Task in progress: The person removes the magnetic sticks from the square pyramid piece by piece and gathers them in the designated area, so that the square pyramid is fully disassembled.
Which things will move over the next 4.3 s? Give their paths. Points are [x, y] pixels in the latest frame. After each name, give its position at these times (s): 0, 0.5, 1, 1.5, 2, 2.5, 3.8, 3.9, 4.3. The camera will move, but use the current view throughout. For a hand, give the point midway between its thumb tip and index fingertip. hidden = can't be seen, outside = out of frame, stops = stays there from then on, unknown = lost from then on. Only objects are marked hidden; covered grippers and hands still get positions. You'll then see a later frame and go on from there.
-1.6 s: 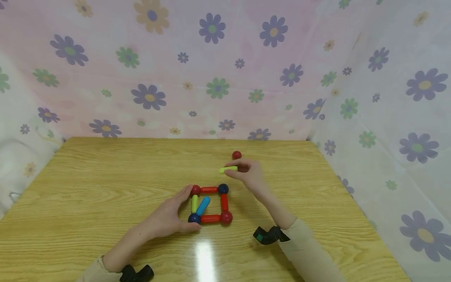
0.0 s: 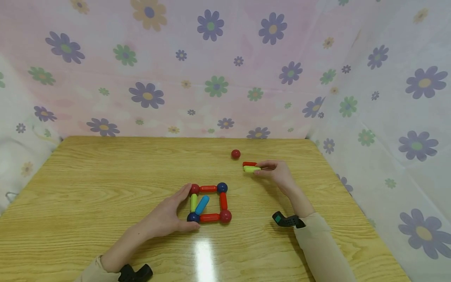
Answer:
right hand: [260, 169] [260, 171] [260, 172] [259, 173] [259, 172] [260, 172] [208, 196] [206, 200] [202, 210]

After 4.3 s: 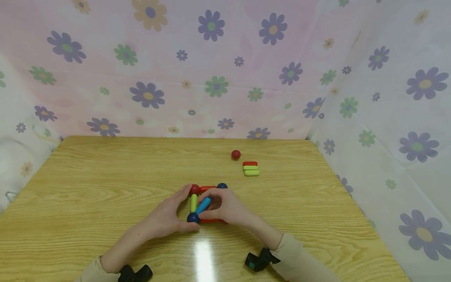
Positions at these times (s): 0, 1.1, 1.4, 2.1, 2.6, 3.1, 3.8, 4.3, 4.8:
light blue magnetic stick: [204, 206] [205, 208] [206, 207] [213, 198] [232, 177] [244, 171] [255, 173] [254, 178] [254, 178]
right hand: [202, 210] [201, 215] [201, 215] [207, 204] [227, 181] [241, 172] [256, 173] [257, 178] [258, 179]

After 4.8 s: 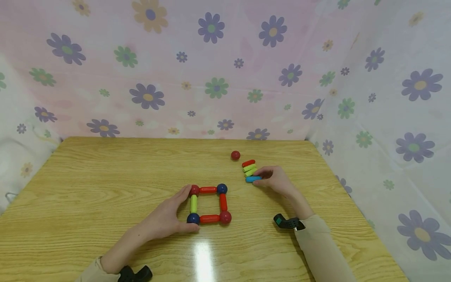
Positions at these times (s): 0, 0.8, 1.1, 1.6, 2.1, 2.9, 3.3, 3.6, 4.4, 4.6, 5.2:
right hand: [258, 180] [260, 178] [261, 178] [262, 177] [257, 173] [222, 190] [218, 192] [219, 191] [225, 189] [228, 189] [229, 188]

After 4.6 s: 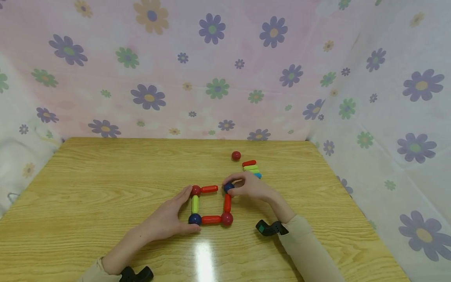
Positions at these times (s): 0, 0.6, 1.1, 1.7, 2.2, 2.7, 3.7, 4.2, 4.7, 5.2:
dark blue magnetic ball: [229, 188] [230, 185] [229, 183] [226, 174] [218, 160] [213, 156] stops
right hand: [229, 190] [230, 188] [229, 185] [227, 173] [221, 158] [214, 155] [214, 155] [214, 156] [214, 155] [222, 155]

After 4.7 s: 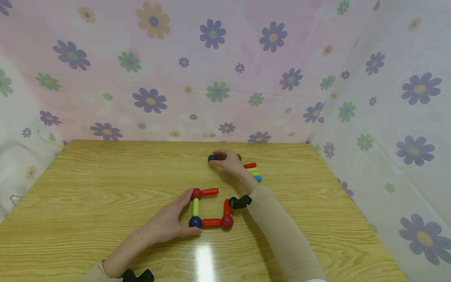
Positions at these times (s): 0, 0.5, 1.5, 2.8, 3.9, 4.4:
red magnetic stick: [227, 208] [227, 208] [227, 208] [234, 201] [240, 199] [248, 190]
right hand: [215, 157] [223, 158] [232, 198] [231, 205] [237, 203] [246, 192]

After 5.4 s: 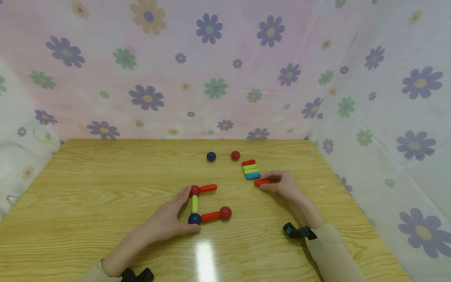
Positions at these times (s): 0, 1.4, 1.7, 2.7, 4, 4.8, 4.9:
red magnetic ball: [225, 213] [225, 213] [225, 213] [225, 212] [225, 212] [227, 204] [227, 204]
right hand: [264, 183] [254, 178] [235, 196] [221, 218] [222, 217] [225, 208] [225, 206]

